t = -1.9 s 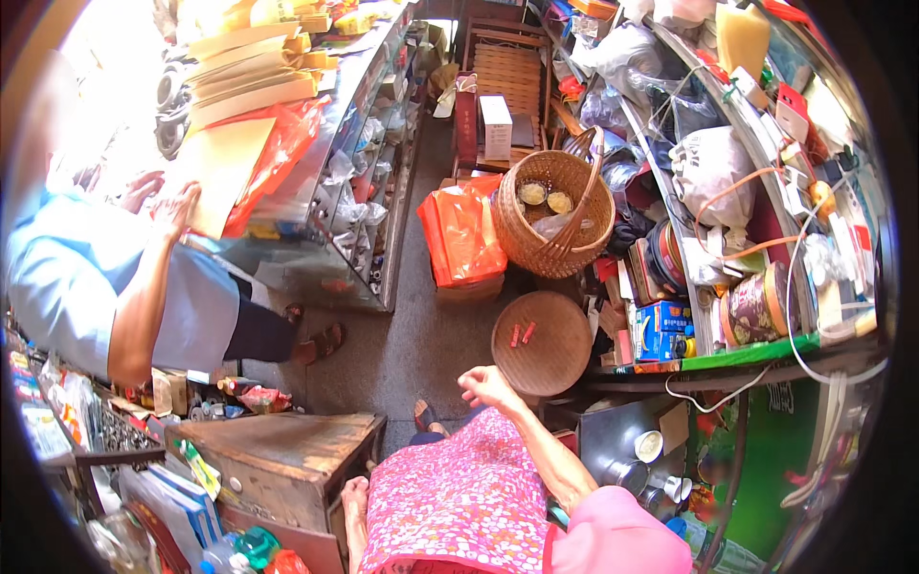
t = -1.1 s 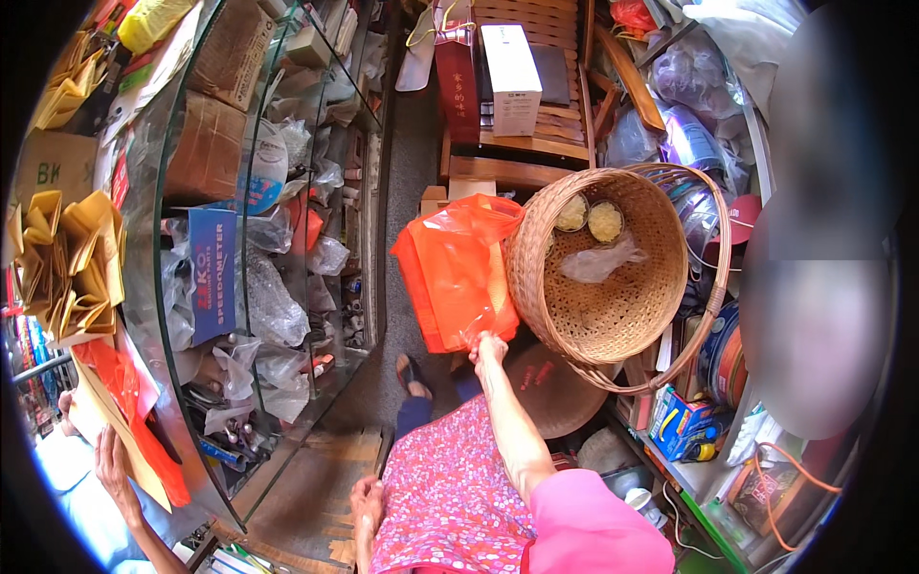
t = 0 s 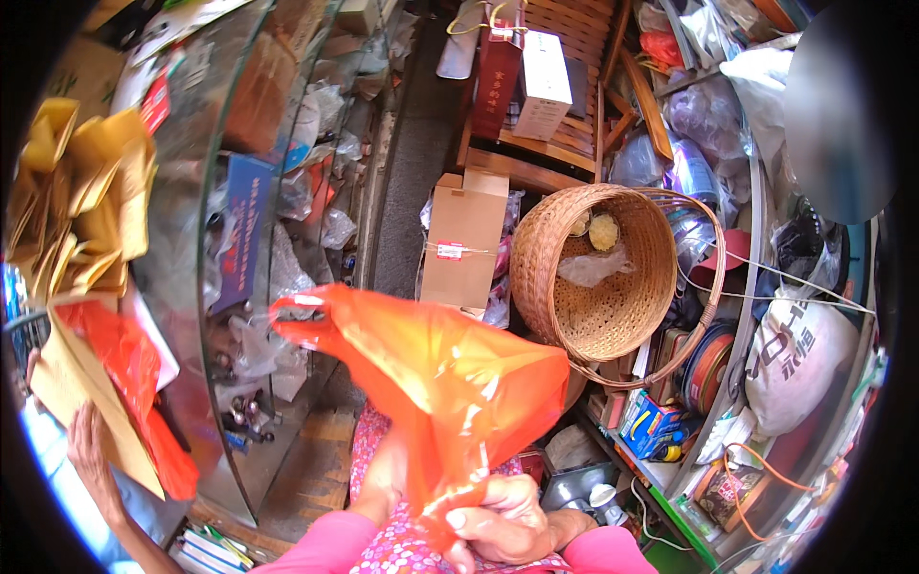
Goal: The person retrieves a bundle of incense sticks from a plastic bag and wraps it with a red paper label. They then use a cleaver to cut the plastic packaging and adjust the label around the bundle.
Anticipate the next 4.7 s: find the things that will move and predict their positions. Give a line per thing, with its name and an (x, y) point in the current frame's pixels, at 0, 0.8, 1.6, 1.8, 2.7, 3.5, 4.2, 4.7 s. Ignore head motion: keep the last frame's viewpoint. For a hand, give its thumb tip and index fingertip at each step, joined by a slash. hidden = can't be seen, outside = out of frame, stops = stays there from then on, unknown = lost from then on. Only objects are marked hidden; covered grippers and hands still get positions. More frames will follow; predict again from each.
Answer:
red plastic bag with joss paper: (445, 390) (455, 545) (474, 488) (463, 487) (378, 360) (390, 464) (452, 341) (444, 316)
right hand: (451, 510)/(429, 507) outside outside outside (587, 522)/(564, 514) (543, 571)/(531, 572) outside (489, 503)/(505, 510)

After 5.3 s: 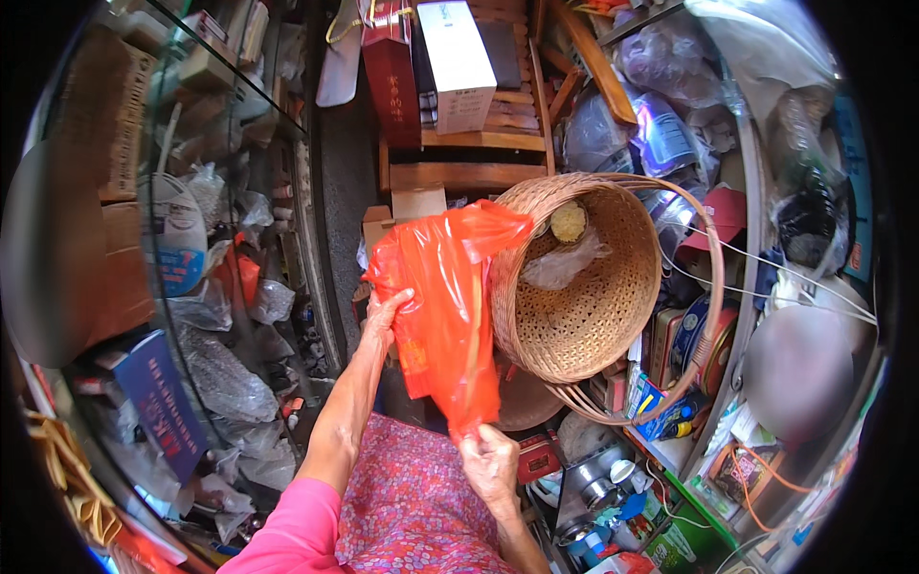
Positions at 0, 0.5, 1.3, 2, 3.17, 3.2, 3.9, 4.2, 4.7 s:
red plastic bag with joss paper: (442, 309) (431, 297) (431, 301) (424, 326) stops
left hand: (409, 291)/(393, 273) (402, 294)/(378, 290) (403, 298)/(378, 291) (364, 389)/(366, 389) (372, 493)/(378, 492) (373, 496)/(379, 494) (366, 483)/(366, 478) (375, 483)/(376, 476) (405, 505)/(405, 500)
right hand: (470, 436)/(475, 446) (456, 405)/(455, 409) (476, 412)/(493, 398) (494, 415)/(506, 403) (399, 499)/(403, 484) (401, 500)/(405, 486) (451, 479)/(455, 467) (454, 467)/(456, 455) (421, 475)/(421, 468)

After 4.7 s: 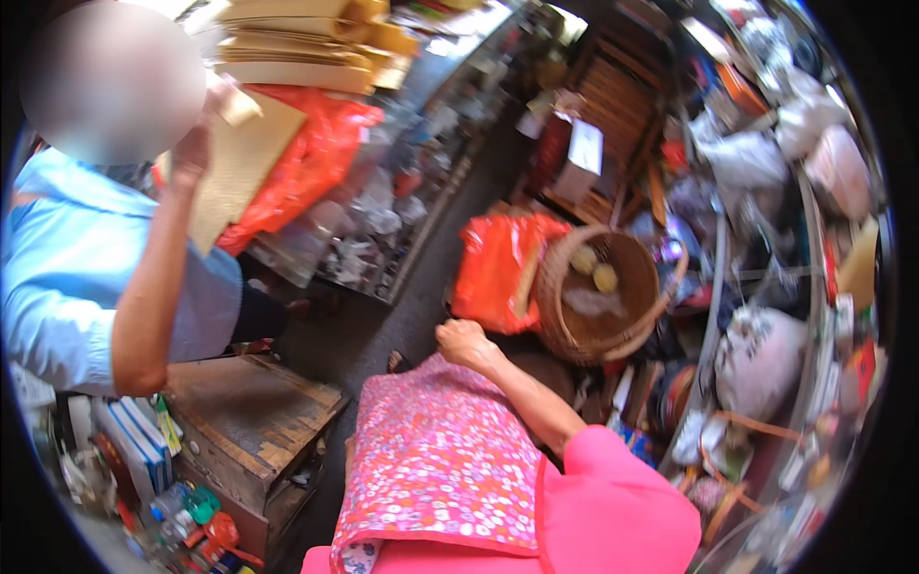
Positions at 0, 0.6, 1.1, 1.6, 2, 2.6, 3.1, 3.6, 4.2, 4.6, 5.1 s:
red plastic bag with joss paper: (501, 268) (501, 268) (501, 268) (501, 268) (501, 268) (507, 237) (471, 253) (498, 238) (455, 274) (479, 320) (466, 358)
left hand: (363, 430)/(363, 432) (347, 403)/(349, 405) (346, 413)/(346, 414) (342, 401)/(343, 403) (348, 371)/(348, 373) (472, 303)/(473, 308) (407, 282)/(411, 288) (446, 225)/(458, 232) (434, 226)/(453, 241) (460, 271)/(474, 289) (475, 281)/(486, 299)
right hand: (446, 344)/(446, 344) (443, 365)/(446, 365) (432, 374)/(434, 371) (457, 374)/(458, 372) (509, 330)/(512, 313) (490, 272)/(493, 282) (463, 270)/(481, 260) (496, 339)/(512, 325) (290, 433)/(244, 376) (500, 387)/(487, 325) (584, 324)/(594, 325)

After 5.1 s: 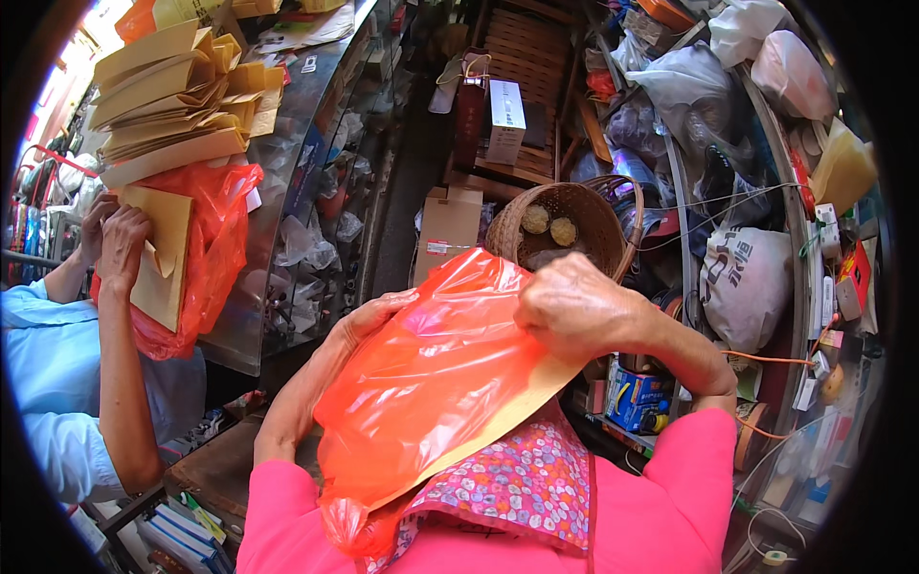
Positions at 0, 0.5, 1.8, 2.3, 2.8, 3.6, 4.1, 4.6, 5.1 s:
red plastic bag with joss paper: (438, 380) (437, 388) (402, 403) (427, 356) (448, 285) (549, 187) (430, 249) stops
wrapped bundle of incense sticks: hidden hidden (407, 363) (423, 342) (486, 302) (594, 286) (588, 266) (541, 226) (447, 183)
left hand: (422, 299)/(440, 310) (417, 313)/(439, 323) (387, 418)/(430, 322) (415, 503)/(401, 453) (459, 383)/(440, 374) (490, 255)/(482, 256) (524, 315)/(519, 313) (496, 241)/(541, 267) (462, 261)/(411, 211)
right hand: (544, 325)/(555, 322) (489, 327)/(486, 309) (429, 380)/(424, 351) (458, 351)/(446, 326) (485, 300)/(467, 278) (581, 308)/(591, 284) (584, 279)/(588, 259) (581, 196)/(552, 192) (450, 234)/(441, 205)

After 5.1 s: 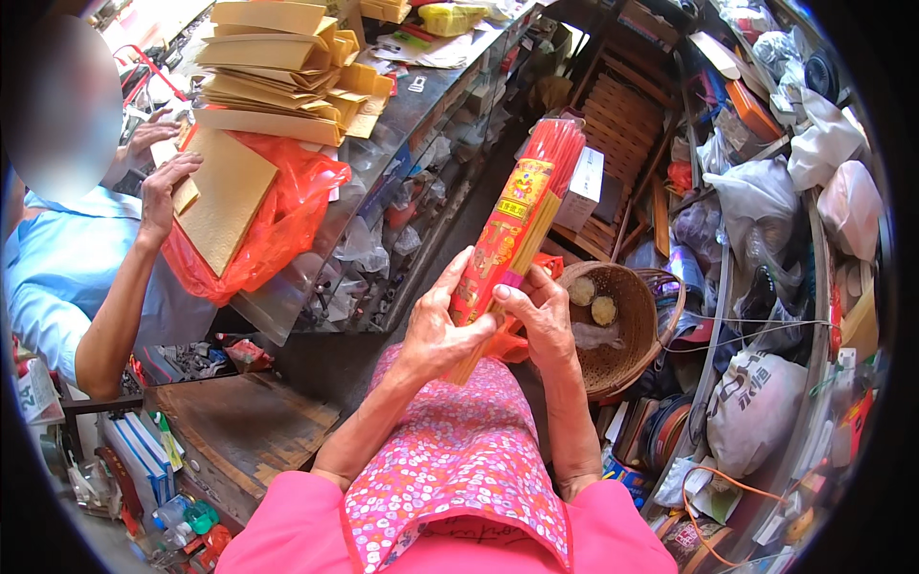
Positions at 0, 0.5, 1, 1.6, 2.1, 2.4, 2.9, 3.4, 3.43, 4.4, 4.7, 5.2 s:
wrapped bundle of incense sticks: (511, 241) (504, 264) (486, 274) (466, 271) (433, 264) (420, 257) (441, 271) (454, 278) (451, 274) (480, 305) (380, 393) (266, 500)
left hand: (502, 315)/(471, 255) (359, 368)/(344, 371) (354, 361)/(364, 382) (386, 340)/(367, 305) (405, 324)/(442, 274) (379, 283)/(451, 262) (413, 250)/(468, 250) (428, 257)/(466, 249) (429, 258)/(465, 249) (441, 293)/(480, 285) (352, 424)/(348, 343) (276, 508)/(258, 457)
right hand: (499, 288)/(500, 258) (537, 295)/(504, 274) (516, 302)/(487, 282) (493, 293)/(473, 279) (509, 284)/(496, 270) (454, 399)/(450, 385) (483, 342)/(482, 332) (498, 334)/(506, 307) (501, 335)/(507, 308) (454, 341)/(500, 263) (407, 430)/(397, 293) (274, 495)/(225, 472)

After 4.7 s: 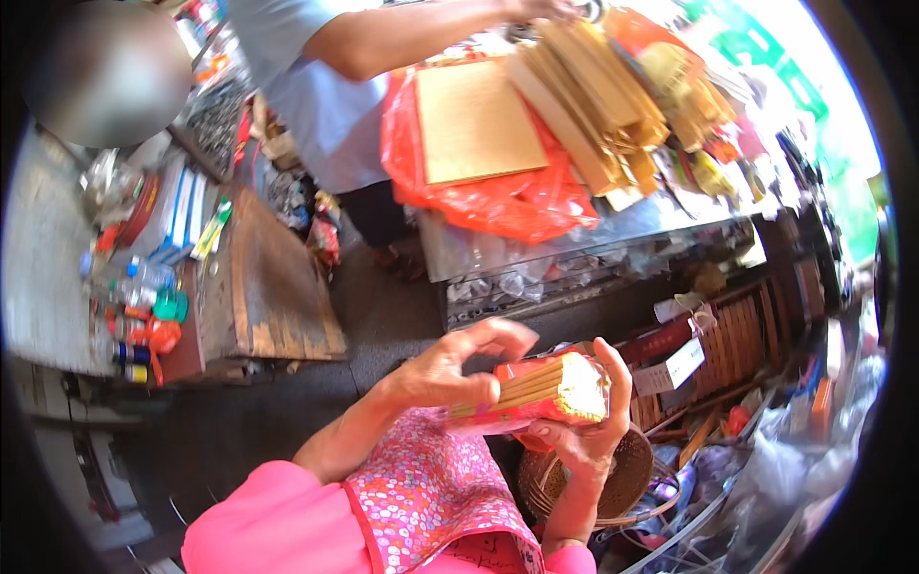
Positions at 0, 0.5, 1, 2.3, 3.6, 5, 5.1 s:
wrapped bundle of incense sticks: (528, 392) (307, 370) (212, 406) (255, 398) (308, 457) (242, 439) (242, 440)
left hand: (502, 396)/(527, 337) (328, 391)/(347, 336) (255, 423)/(221, 373) (299, 422)/(284, 360) (330, 467)/(350, 428) (257, 488)/(270, 417) (258, 486)/(267, 415)
right hand: (520, 432)/(601, 342) (341, 380)/(323, 322) (226, 416)/(221, 378) (276, 383)/(277, 362) (347, 419)/(351, 415) (265, 449)/(246, 426) (263, 453)/(247, 428)

